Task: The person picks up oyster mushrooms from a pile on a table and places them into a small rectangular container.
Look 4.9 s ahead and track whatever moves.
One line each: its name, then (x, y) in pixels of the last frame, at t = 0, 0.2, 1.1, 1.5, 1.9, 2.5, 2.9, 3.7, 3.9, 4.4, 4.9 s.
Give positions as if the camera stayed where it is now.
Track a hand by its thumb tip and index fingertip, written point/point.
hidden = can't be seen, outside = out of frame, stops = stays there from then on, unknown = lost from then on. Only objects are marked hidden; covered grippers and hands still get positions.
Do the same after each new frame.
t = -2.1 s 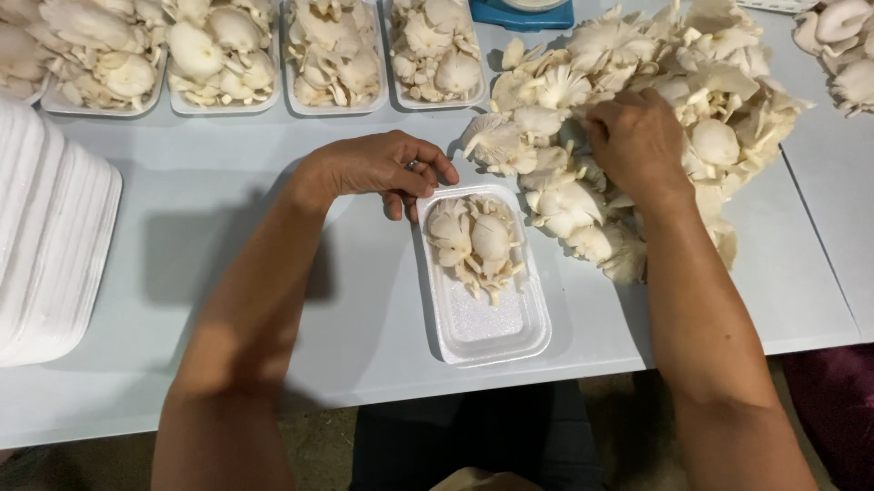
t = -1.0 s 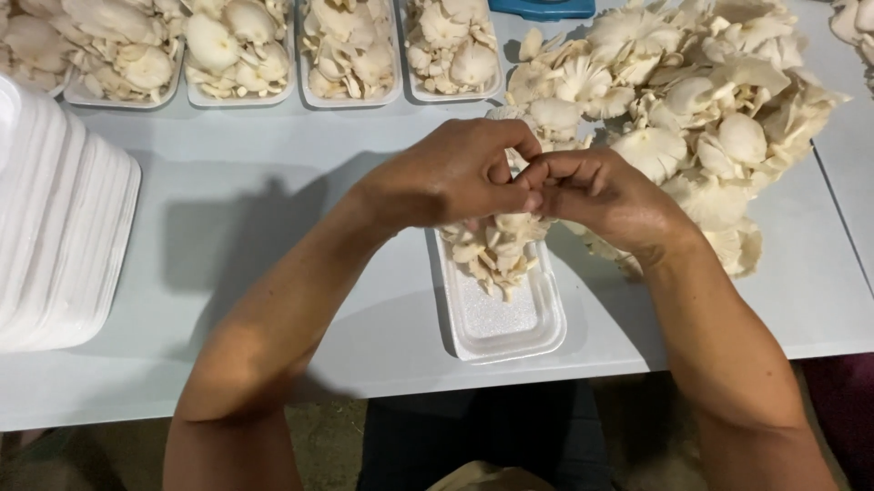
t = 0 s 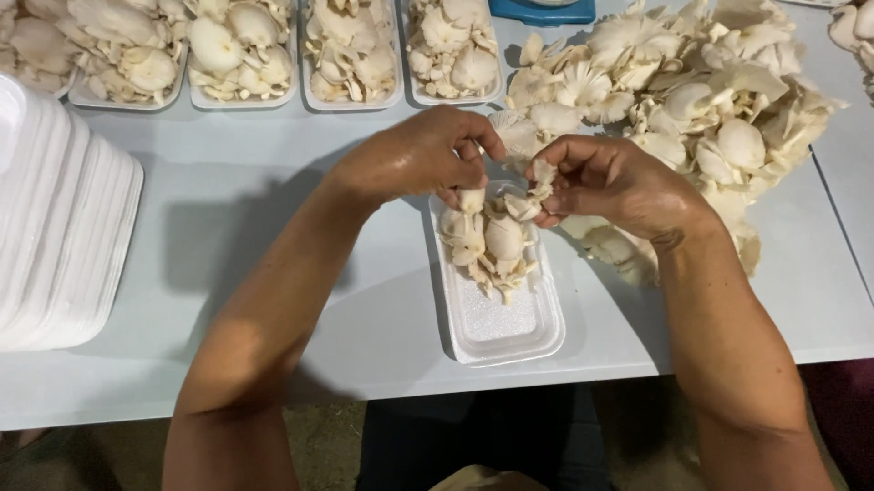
small oyster mushroom cluster: (533, 191) (544, 200) (533, 173) (500, 180) (489, 195) stops
left hand: (480, 180)/(496, 161) (489, 188)/(506, 171) (476, 181)/(495, 170) (465, 191)/(478, 170) (466, 191)/(473, 180) (472, 212)/(490, 198) (477, 211)/(491, 196) (463, 192)/(468, 202) (451, 164)/(456, 180) (456, 193)/(470, 196) (454, 186)/(466, 190)
right hand: (547, 213)/(529, 180) (551, 217)/(539, 187) (535, 208)/(530, 182) (514, 200)/(510, 183) (509, 206)/(499, 183) (518, 213)/(499, 200) (530, 205)/(504, 198) (577, 160)/(560, 149) (721, 81)/(695, 72) (709, 96)/(686, 84) (644, 97)/(636, 82)

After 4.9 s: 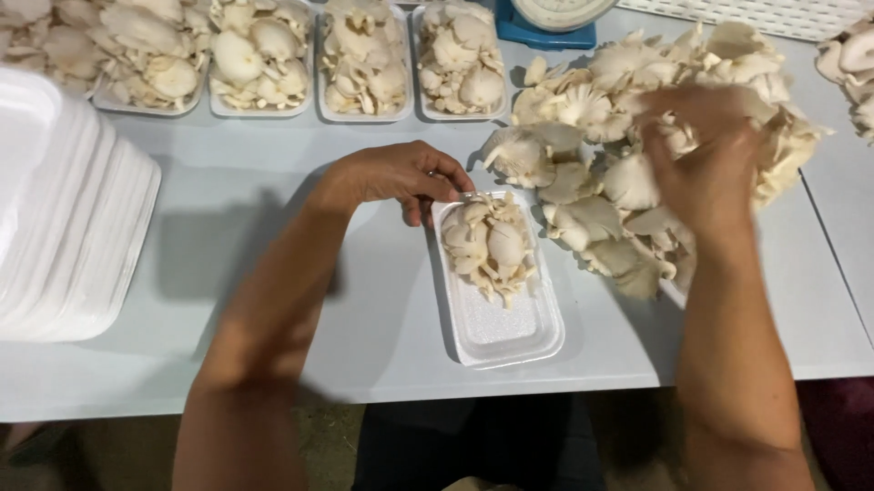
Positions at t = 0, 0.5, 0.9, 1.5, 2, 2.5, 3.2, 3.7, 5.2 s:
small oyster mushroom cap: (672, 134) (482, 199) (477, 199) (466, 208) (470, 210) hidden hidden hidden hidden
cream oyster mushroom: hidden hidden hidden hidden hidden hidden hidden (680, 121) (453, 224)
left hand: (458, 196)/(470, 201) (457, 199)/(473, 194) (456, 199)/(471, 195) (453, 197)/(468, 193) (456, 252)/(489, 195) (469, 251)/(489, 199) (449, 205)/(474, 198) (447, 206)/(475, 197) (449, 213)/(476, 191)
right hand: (640, 118)/(633, 104) (490, 204)/(490, 187) (508, 205)/(487, 200) (507, 226)/(465, 211) (506, 190)/(471, 172) (491, 220)/(465, 181) (702, 121)/(681, 113) (673, 123)/(680, 111) (458, 236)/(451, 225)

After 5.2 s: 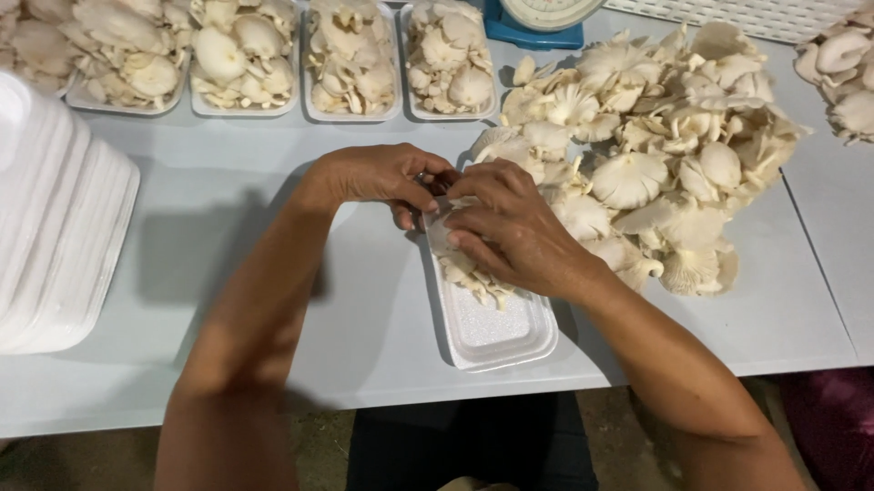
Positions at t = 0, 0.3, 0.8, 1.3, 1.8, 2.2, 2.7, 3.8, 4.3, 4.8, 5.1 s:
pale oyster mushroom: hidden hidden hidden (672, 129) (502, 221) (505, 221) (484, 238) (495, 242) stops
tiny oyster mushroom: hidden hidden hidden hidden hidden hidden hidden (687, 132) (500, 211) (492, 206) (492, 206)
right hand: (450, 236)/(443, 225) (519, 181)/(510, 178) (704, 138)/(692, 123) (661, 127)/(666, 116) (509, 219)/(506, 210) (520, 232)/(512, 214) (485, 239)/(479, 227) (683, 120)/(672, 126) (509, 228)/(503, 220) (526, 202)/(509, 193) (502, 211)/(482, 192)

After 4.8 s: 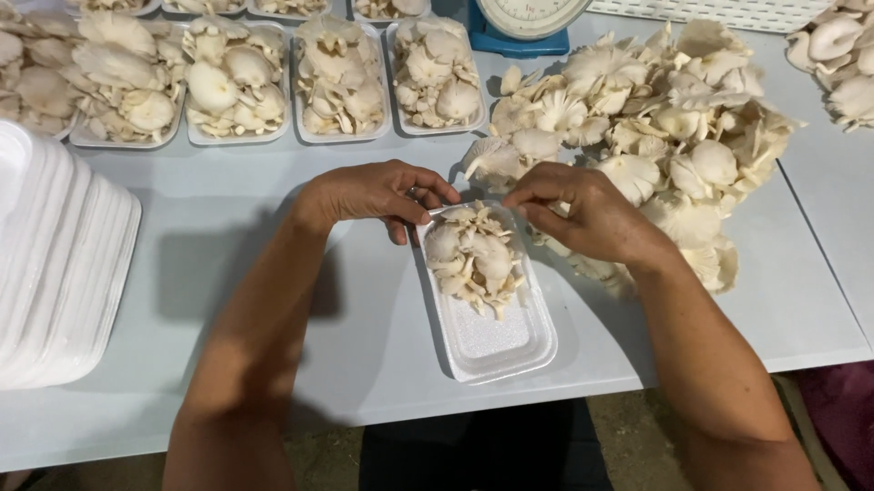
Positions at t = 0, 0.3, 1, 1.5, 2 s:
round white oyster mushroom: hidden hidden (636, 136) (638, 139) (602, 147)
right hand: (518, 214)/(500, 207) (493, 225)/(473, 207) (666, 123)/(655, 122) (629, 146)/(659, 147) (621, 140)/(616, 120)

